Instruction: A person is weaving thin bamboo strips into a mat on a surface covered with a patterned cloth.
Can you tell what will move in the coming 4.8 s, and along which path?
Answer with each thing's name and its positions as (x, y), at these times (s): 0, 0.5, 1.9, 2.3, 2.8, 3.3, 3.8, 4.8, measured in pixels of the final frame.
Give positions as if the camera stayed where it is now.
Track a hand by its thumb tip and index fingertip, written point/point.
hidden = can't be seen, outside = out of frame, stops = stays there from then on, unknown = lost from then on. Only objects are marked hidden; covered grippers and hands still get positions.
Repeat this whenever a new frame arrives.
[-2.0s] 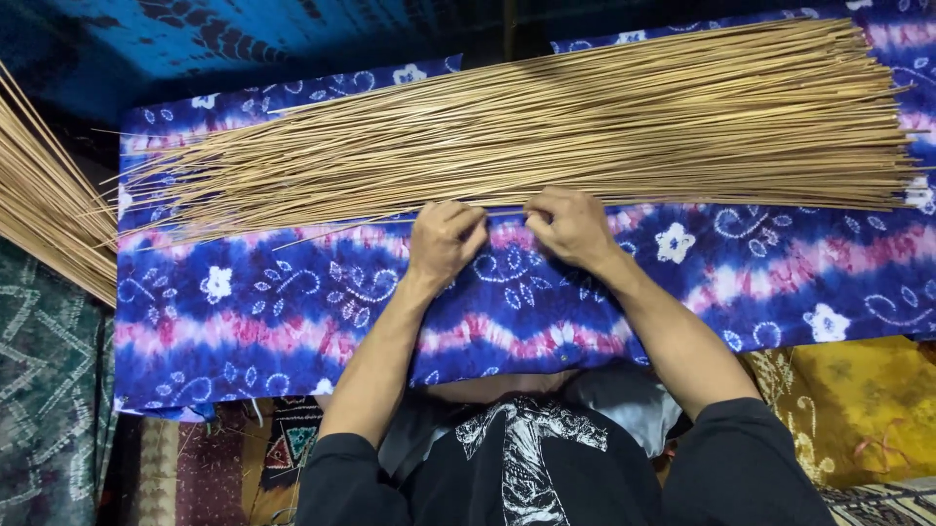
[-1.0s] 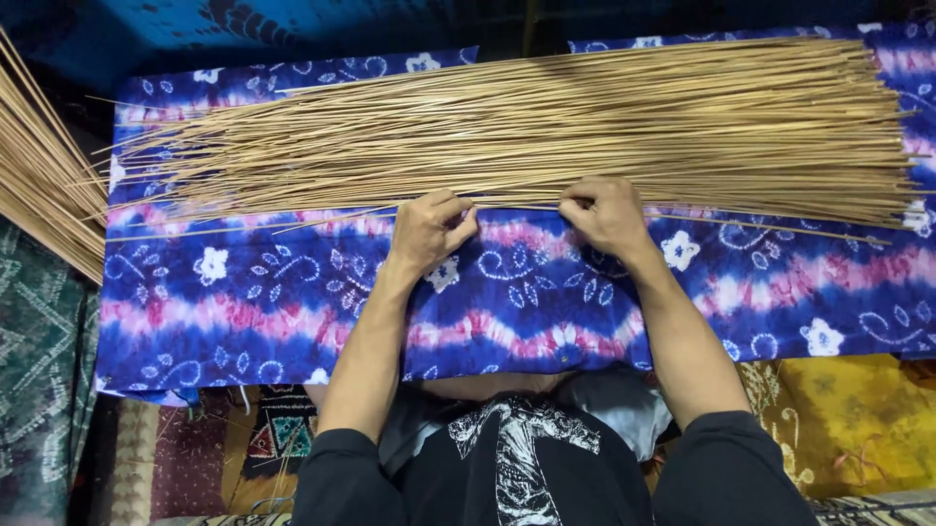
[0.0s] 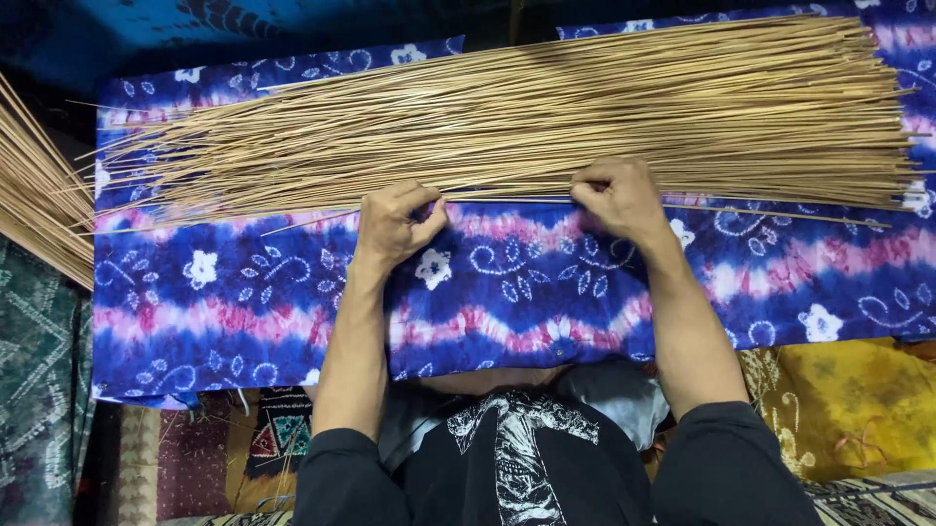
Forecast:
left hand: (444, 200)/(438, 204) (476, 200)/(465, 208) (443, 193)/(434, 210) (469, 200)/(459, 213) stops
right hand: (574, 188)/(573, 188) (529, 198)/(538, 201) (553, 185)/(563, 199) (525, 199)/(542, 211) (532, 196)/(540, 208) (532, 199)/(539, 208) (531, 200)/(540, 211) (539, 200)/(548, 212)

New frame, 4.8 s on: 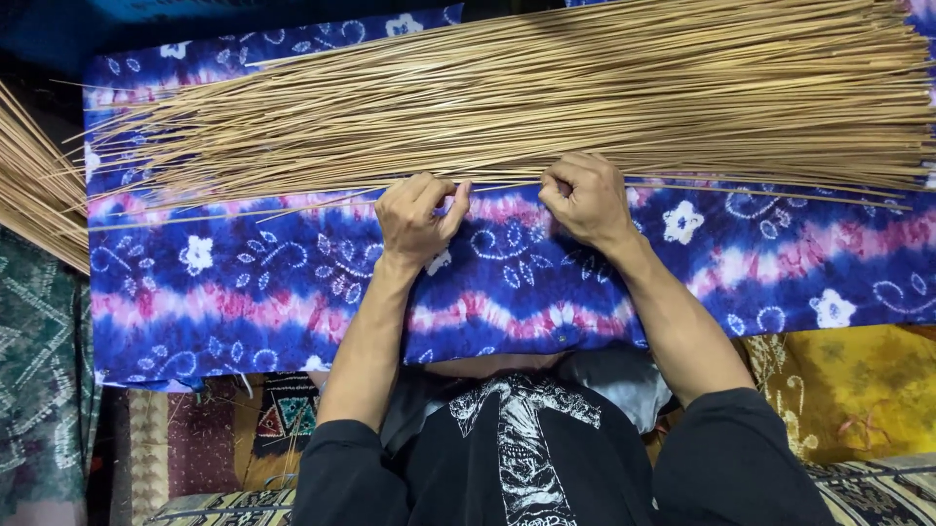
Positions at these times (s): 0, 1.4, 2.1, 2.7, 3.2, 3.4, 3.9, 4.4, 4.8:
thin bamboo strip: (494, 184) (458, 207) (444, 213) (425, 217) (412, 220) stops
left hand: (465, 180)/(450, 193) (498, 201)/(495, 196) (497, 200)/(493, 201) (495, 199)/(497, 198) stops
right hand: (541, 177)/(550, 190) (523, 190)/(534, 198) (521, 193)/(535, 200) (529, 189)/(536, 199) (529, 188)/(536, 201) (531, 189)/(538, 201) (527, 190)/(535, 197) (530, 188)/(540, 200) (520, 194)/(540, 202)

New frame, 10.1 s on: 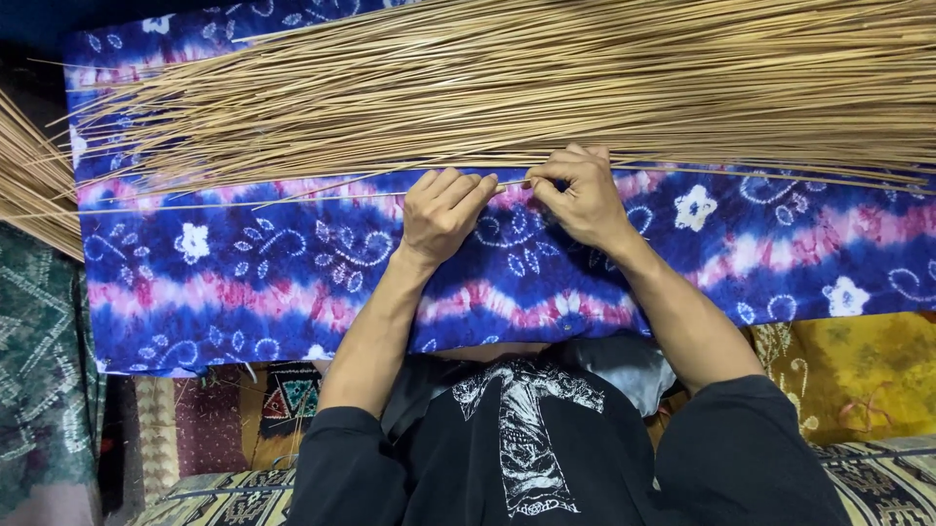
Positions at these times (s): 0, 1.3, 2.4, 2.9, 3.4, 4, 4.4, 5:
right hand: (534, 183)/(523, 182) (539, 181)/(535, 184) (540, 182)/(533, 182) (536, 187)/(531, 185) (555, 171)/(547, 177) (523, 178)/(526, 178) (525, 174)/(528, 172) (519, 192)/(531, 189)

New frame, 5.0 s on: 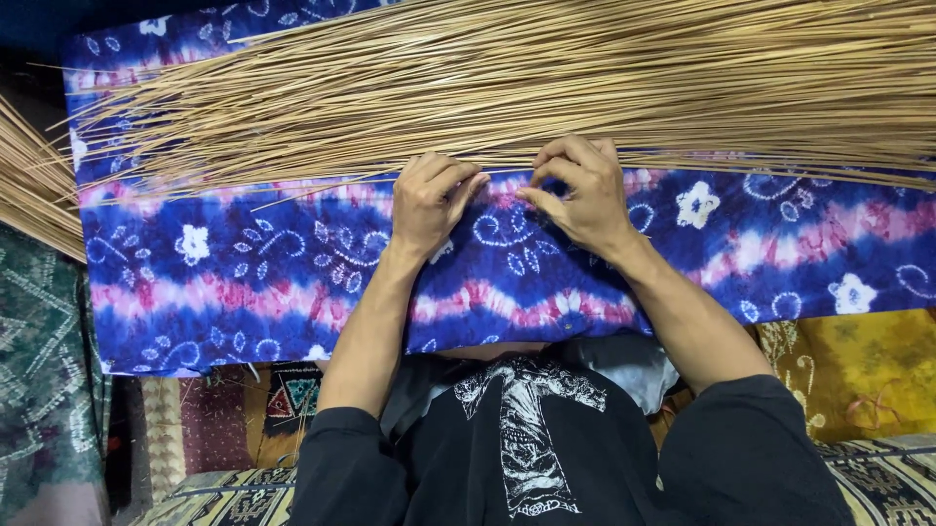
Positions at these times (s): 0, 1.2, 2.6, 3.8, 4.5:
left hand: (480, 174)/(477, 173) (492, 181)/(492, 186) stops

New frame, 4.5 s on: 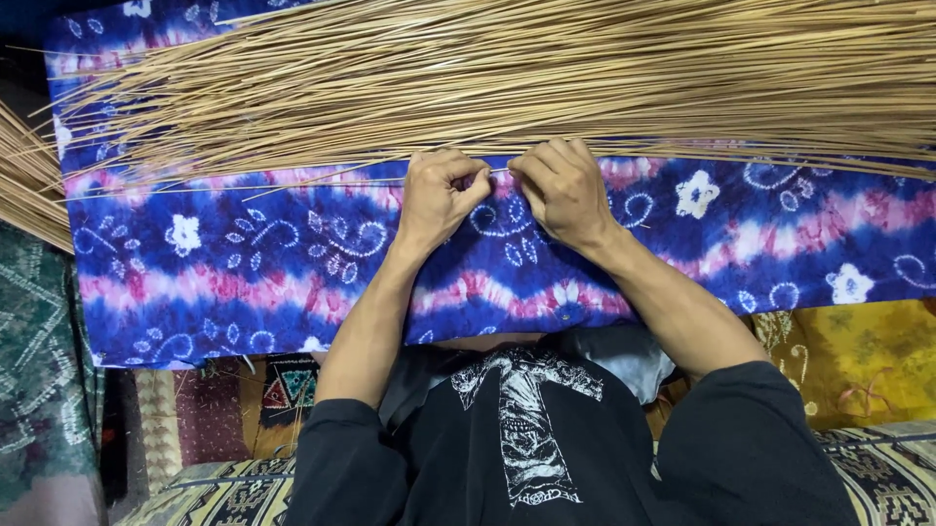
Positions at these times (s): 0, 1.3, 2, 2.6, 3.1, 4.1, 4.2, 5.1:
thin bamboo strip: (407, 178) (404, 176) (416, 178) (425, 173) (458, 170) (447, 171) (447, 172) (458, 173)
left hand: (490, 170)/(490, 178) (479, 169)/(478, 172) (474, 174)/(470, 174) (468, 168)/(469, 172) (475, 173)/(466, 173) (478, 173)/(466, 172) (477, 173)/(466, 171) (518, 187)/(513, 186)
right hand: (511, 169)/(515, 169) (522, 165)/(528, 166) (522, 165)/(532, 172) (530, 162)/(528, 167) (547, 144)/(536, 151) (538, 145)/(533, 139) (538, 148)/(533, 142) (515, 184)/(520, 183)

